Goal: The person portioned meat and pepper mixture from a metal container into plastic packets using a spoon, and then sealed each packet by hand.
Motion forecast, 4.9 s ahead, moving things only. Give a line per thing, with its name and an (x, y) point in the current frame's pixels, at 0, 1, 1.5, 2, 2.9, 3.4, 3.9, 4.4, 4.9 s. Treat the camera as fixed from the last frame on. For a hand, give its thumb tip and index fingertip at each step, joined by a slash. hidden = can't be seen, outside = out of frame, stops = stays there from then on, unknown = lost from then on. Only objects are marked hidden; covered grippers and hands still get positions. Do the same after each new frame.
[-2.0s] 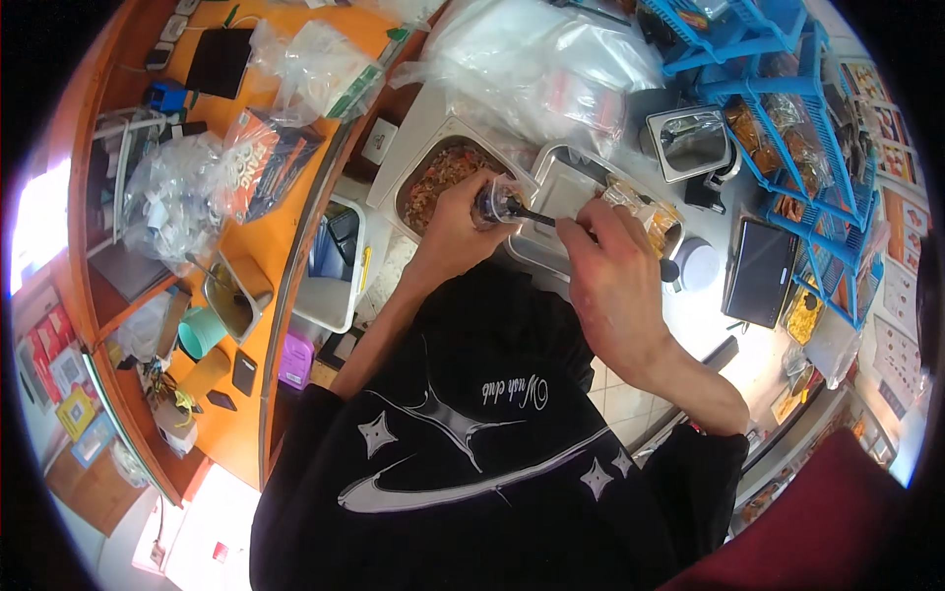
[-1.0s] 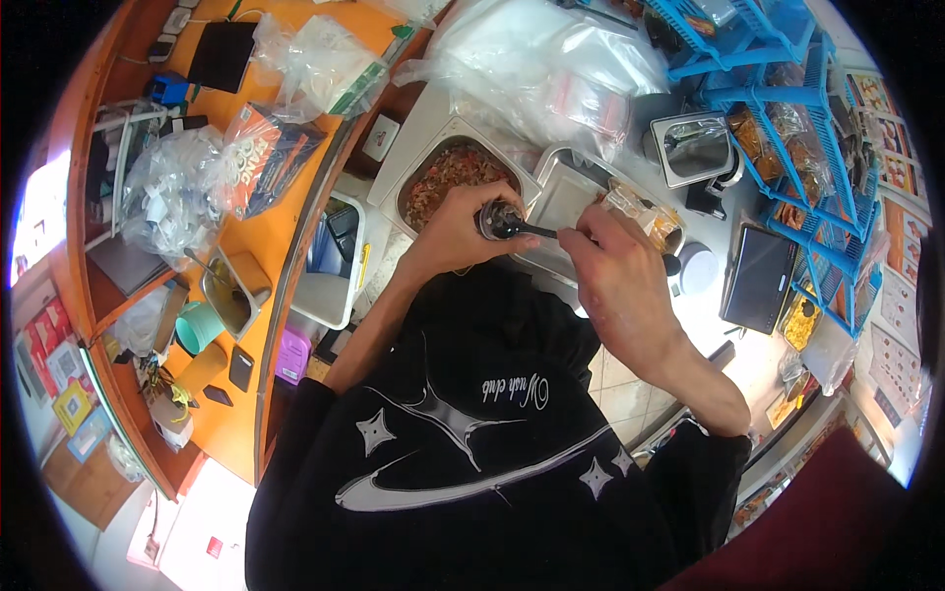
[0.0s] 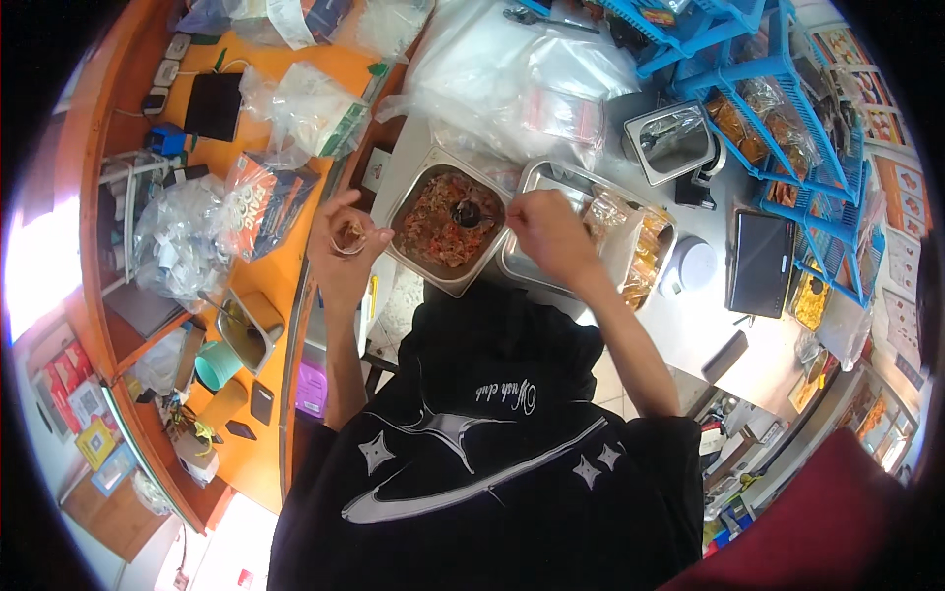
small clear zip packet: (349, 236) (467, 261) (486, 264) (500, 264) (574, 284) (605, 255) (611, 223) hidden hidden
left hand: (398, 233)/(364, 196) (448, 255)/(444, 243) (457, 257)/(458, 251) (473, 234)/(483, 236) (509, 249)/(514, 241) (469, 226)/(477, 226) (450, 216)/(459, 209) (420, 214)/(431, 196) (421, 209)/(429, 195)
right hand: (511, 221)/(514, 208) (485, 272)/(489, 247) (518, 262)/(518, 245) (523, 243)/(513, 233) (578, 275)/(574, 272) (596, 249)/(610, 240) (587, 210)/(591, 208) (543, 153)/(554, 138) (544, 118)/(557, 120)

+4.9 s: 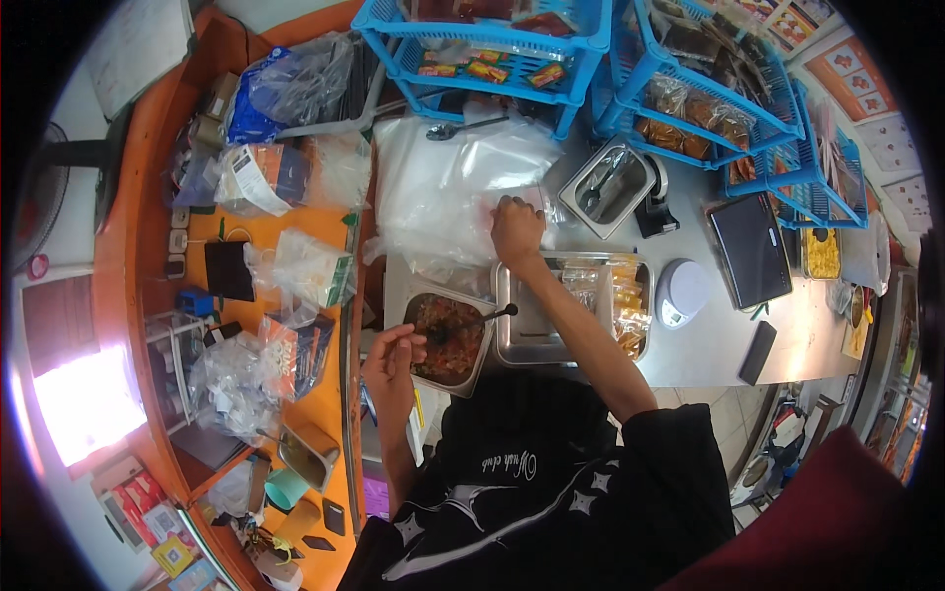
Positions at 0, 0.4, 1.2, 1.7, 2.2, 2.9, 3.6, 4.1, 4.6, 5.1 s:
black spoon: (475, 321) (475, 321) (475, 321) (475, 321) (475, 321) (475, 321) (467, 324) (460, 326) (460, 324) (453, 342)
small clear zip packet: hidden hidden (477, 203) (497, 276) (471, 330) (467, 355) (473, 365) (395, 369) (390, 367) (397, 362)
plastic pack of red-striped zip packets: (511, 211) (498, 222) (490, 193) (470, 212) stops
left hand: (406, 338)/(410, 325) (434, 241)/(455, 235) (458, 205)/(447, 196) (477, 276)/(484, 276) (443, 329)/(435, 321) (462, 380)/(451, 383) (489, 398)/(476, 361) (418, 393)/(401, 352) (413, 379)/(398, 352) (408, 365)/(395, 344)
right hand: (496, 214)/(507, 210) (479, 255)/(479, 248) (513, 198)/(518, 201) (497, 301)/(508, 282) (495, 351)/(491, 352) (472, 386)/(486, 393) (491, 371)/(479, 329) (481, 326)/(475, 316) (468, 332)/(467, 325) (469, 349)/(473, 346)

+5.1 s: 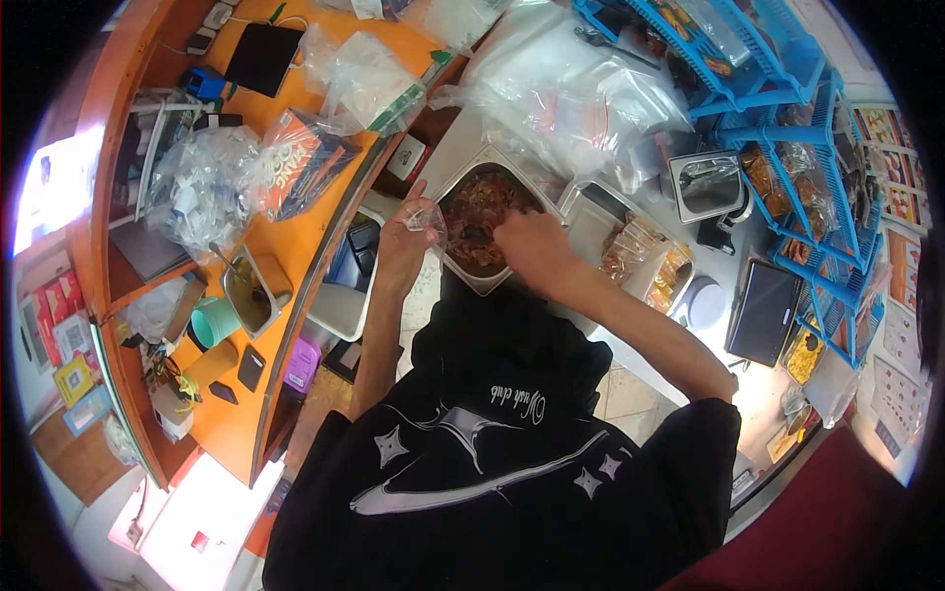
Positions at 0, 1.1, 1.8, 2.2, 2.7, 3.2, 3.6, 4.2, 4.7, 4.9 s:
black spoon: (499, 232) (495, 233) (550, 227) (559, 214) (565, 219) (546, 235) (579, 222) (579, 222) (579, 222) (544, 220)
small clear zip packet: (425, 225) (397, 224) (463, 250) (481, 205) (480, 205) (448, 199) (481, 213) (503, 256) (467, 253) (407, 225)
left hand: (439, 233)/(432, 204) (414, 236)/(404, 199) (441, 230)/(432, 202) (475, 228)/(459, 205) (483, 223)/(484, 188) (429, 223)/(417, 196) (465, 244)/(448, 216) (507, 293)/(509, 223) (473, 278)/(472, 221) (417, 249)/(407, 203)
right hand: (507, 248)/(511, 246) (518, 240)/(519, 227) (570, 235)/(569, 232) (581, 228)/(580, 226) (584, 233)/(583, 230) (554, 238)/(559, 233) (489, 261)/(509, 221) (522, 271)/(529, 203) (539, 266)/(537, 210) (562, 219)/(555, 196)

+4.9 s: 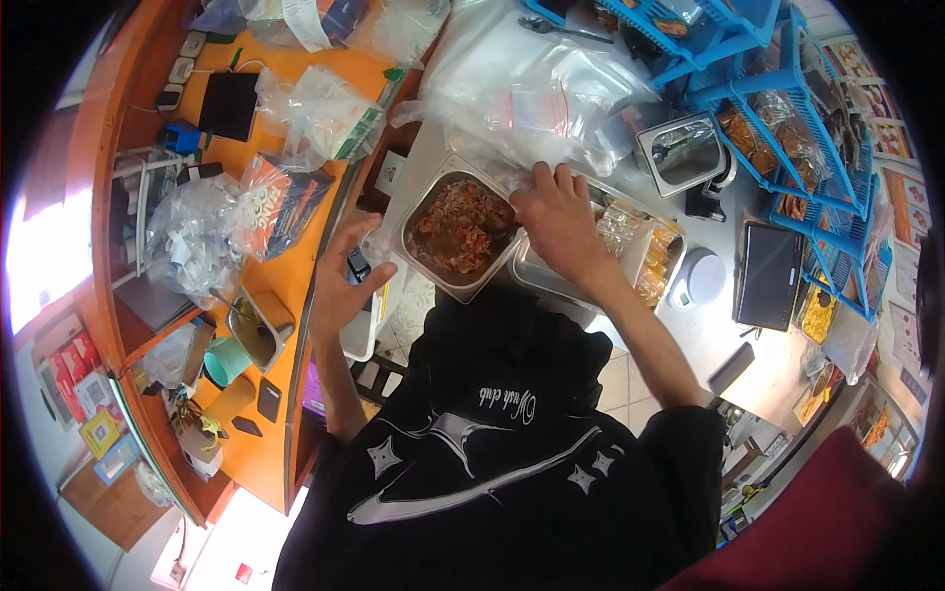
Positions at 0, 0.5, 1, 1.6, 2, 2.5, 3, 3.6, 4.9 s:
black spoon: (515, 220) (509, 228) (547, 214) (546, 234) (517, 241) (536, 241) (535, 227) (539, 202) (461, 234)
small clear zip packet: (381, 247) (377, 253) (435, 245) (488, 252) (500, 235) (492, 231) (491, 226) (475, 208) (359, 230)
left hand: (394, 268)/(378, 225) (392, 274)/(376, 231) (446, 270)/(430, 215) (492, 286)/(477, 208) (510, 271)/(485, 186) (508, 246)/(495, 227) (516, 244)/(503, 225) (507, 226)/(496, 201) (355, 242)/(401, 191)
right hand: (534, 215)/(524, 194) (524, 224)/(520, 216) (576, 214)/(577, 208) (576, 235)/(585, 229) (560, 284)/(553, 268) (543, 275)/(538, 257) (573, 237)/(565, 225) (585, 219)/(573, 203) (474, 237)/(474, 209)

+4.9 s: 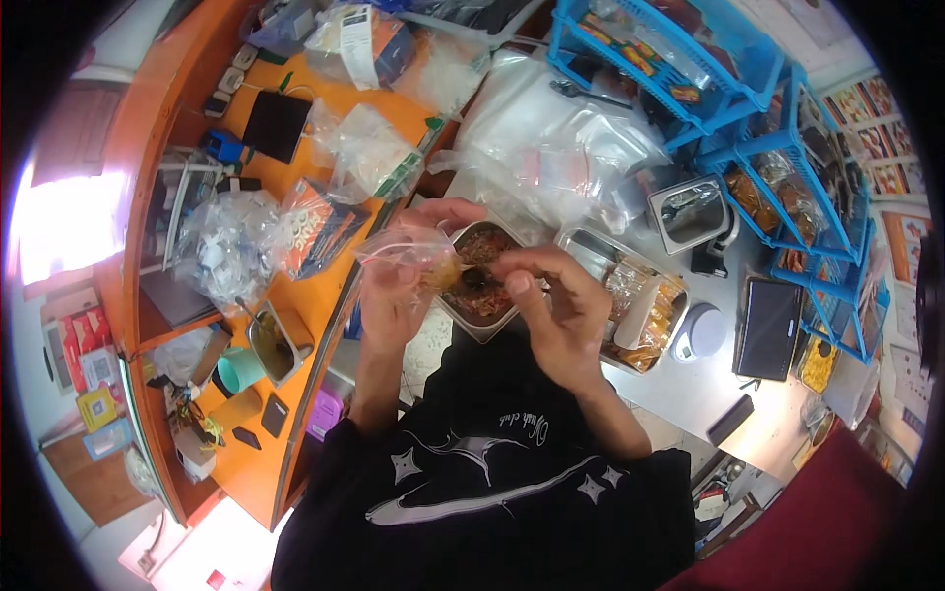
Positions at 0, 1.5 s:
small clear zip packet: (412, 260) (540, 281)
left hand: (409, 269)/(449, 233) (517, 262)/(533, 254)
right hand: (506, 278)/(507, 255) (575, 268)/(566, 264)

